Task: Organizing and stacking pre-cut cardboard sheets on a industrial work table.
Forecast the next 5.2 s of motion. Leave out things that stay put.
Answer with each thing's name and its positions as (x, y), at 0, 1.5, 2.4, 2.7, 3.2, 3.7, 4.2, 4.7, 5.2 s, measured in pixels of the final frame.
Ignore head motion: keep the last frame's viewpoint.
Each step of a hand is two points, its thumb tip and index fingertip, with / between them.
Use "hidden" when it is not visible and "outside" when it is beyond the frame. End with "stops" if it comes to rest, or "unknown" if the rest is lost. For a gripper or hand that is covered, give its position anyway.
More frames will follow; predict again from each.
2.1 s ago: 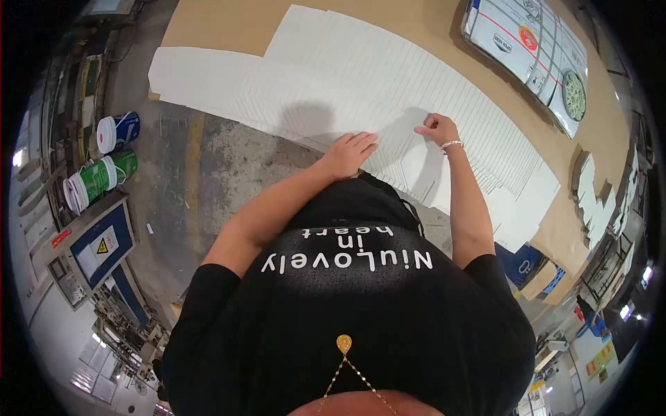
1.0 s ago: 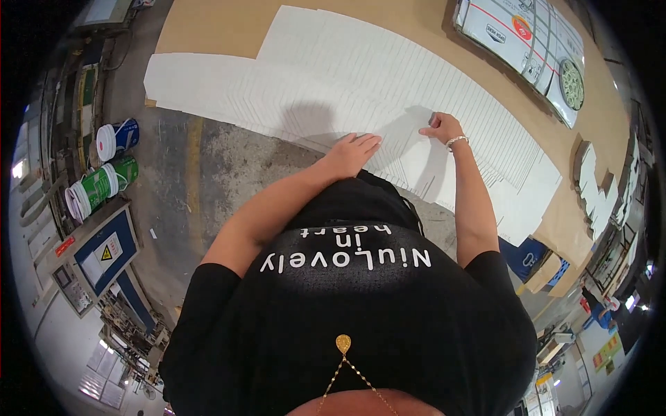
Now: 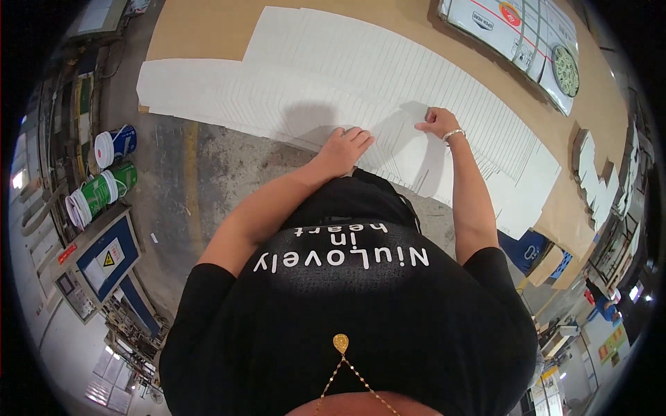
fanned row of white die-cut cardboard sheets: (349, 114) (357, 117) (361, 118) (356, 120) (365, 121) (376, 124) stops
left hand: (359, 153)/(372, 138) (368, 160)/(384, 148) (371, 163)/(383, 148) (378, 165)/(388, 150) (380, 165)/(392, 149) (378, 166)/(391, 146) (378, 168)/(389, 145) (382, 173)/(397, 151) (383, 173)/(396, 151)
right hand: (417, 128)/(432, 125) (423, 129)/(437, 129) (428, 132)/(440, 128) (429, 130)/(442, 128) (428, 130)/(442, 129) (433, 133)/(443, 130) (431, 131)/(442, 130) (436, 136)/(449, 133) (436, 134)/(450, 131)

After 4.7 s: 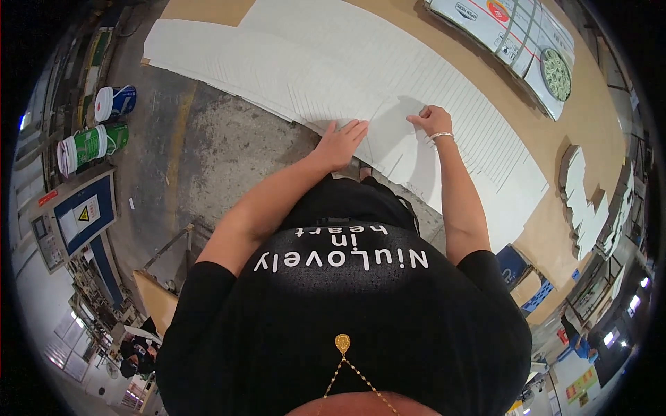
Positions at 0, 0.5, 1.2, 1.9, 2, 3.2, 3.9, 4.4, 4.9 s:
right hand: (410, 122)/(424, 121) (410, 120)/(425, 118) (410, 123)/(423, 122) (421, 121)/(430, 119) (424, 122)/(432, 120) (415, 121)/(425, 122) (413, 119)/(425, 120) (406, 116)/(419, 116) (415, 121)/(423, 119)

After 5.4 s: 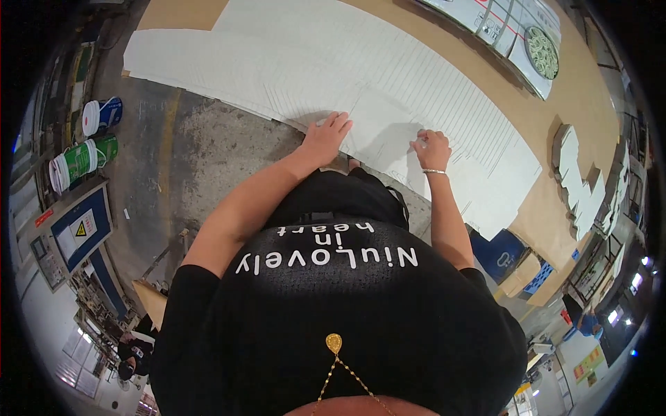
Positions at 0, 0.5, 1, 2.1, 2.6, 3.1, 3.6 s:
fanned row of white die-cut cardboard sheets: (335, 100) (336, 101) (335, 101) (337, 102) (337, 101) (343, 103) (360, 114)
left hand: (331, 142)/(349, 122) (333, 141)/(349, 121) (333, 141)/(350, 122) (334, 144)/(355, 122) (335, 147)/(353, 122) (337, 147)/(347, 122) (344, 147)/(346, 118)
right hand: (413, 145)/(421, 137) (404, 149)/(416, 137) (405, 149)/(418, 137) (410, 138)/(419, 137) (395, 108)/(402, 99) (390, 108)/(395, 99) (386, 105)/(392, 97)

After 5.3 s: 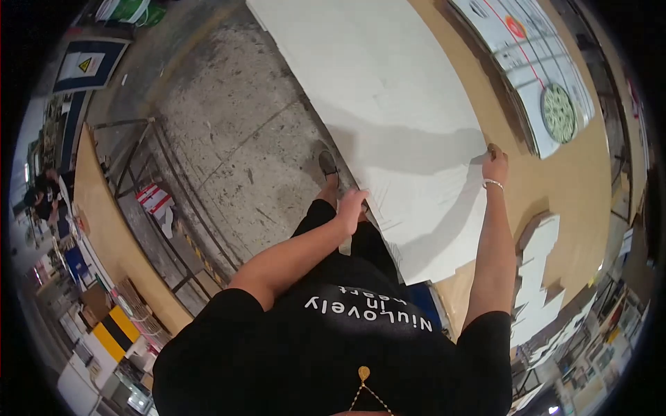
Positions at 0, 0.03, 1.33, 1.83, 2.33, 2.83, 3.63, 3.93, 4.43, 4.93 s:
fanned row of white die-cut cardboard sheets: (349, 94) (352, 90) (351, 66) (348, 64) (345, 63) (341, 58) (344, 58) (347, 62) stops
left hand: (371, 199)/(372, 198) (370, 191)/(373, 190) (333, 76)/(326, 90) (329, 78)/(334, 84) (323, 75)/(331, 83) (318, 70)/(332, 82) (326, 71)/(316, 76) stops
right hand: (490, 153)/(491, 147) (490, 152)/(491, 146) (388, 76)/(395, 76) (385, 79)/(393, 80) (385, 77)/(393, 81) (443, 64)/(454, 64) (376, 64)/(386, 64) (380, 67)/(389, 69) stops

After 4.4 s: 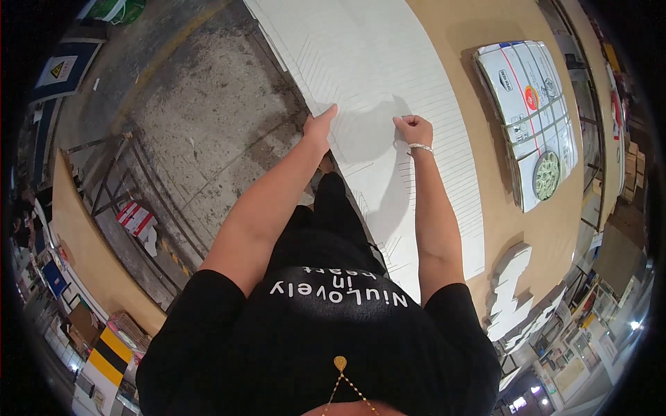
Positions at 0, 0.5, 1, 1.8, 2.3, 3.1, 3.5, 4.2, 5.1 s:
fanned row of white die-cut cardboard sheets: (359, 106) (360, 107) (359, 105) (352, 94) (355, 108) (350, 87) (340, 87) (330, 79) (327, 68)
left hand: (334, 108)/(323, 108) (332, 108)/(321, 109) (337, 107)/(326, 108) (334, 120)/(346, 127) (351, 160)/(360, 170) (335, 120)/(337, 136) (290, 36)/(289, 55) (282, 30)/(296, 46) (270, 11)/(277, 27)
right hand: (394, 119)/(400, 123) (394, 118)/(402, 120) (395, 118)/(404, 120) (449, 106)/(456, 105) (471, 158)/(472, 150) (451, 119)/(460, 119) (429, 55)/(437, 53) (417, 28)/(422, 28) (399, 3)/(402, 3)

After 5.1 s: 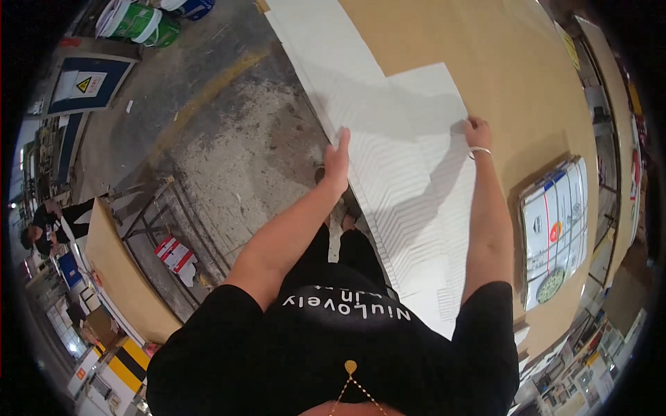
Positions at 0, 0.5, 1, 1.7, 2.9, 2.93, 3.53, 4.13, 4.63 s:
fanned row of white die-cut cardboard sheets: (393, 198) (388, 182) (372, 145) (336, 99) (373, 137) (375, 139) (361, 119) (364, 130) (363, 125)
left hand: (345, 128)/(347, 137) (328, 92)/(322, 106) (319, 57)/(307, 73) (292, 36)/(279, 39) (323, 51)/(335, 71) (322, 52)/(333, 71) (312, 31)/(328, 48) (297, 27)/(299, 31) (299, 27)/(300, 31)
right hand: (465, 119)/(467, 116) (396, 70)/(402, 69) (364, 38)/(371, 38) (346, 19)/(354, 11) (353, 195)/(344, 176) (355, 192)/(345, 177) (382, 211)/(377, 207) (374, 206)/(374, 203) (376, 205)/(376, 203)

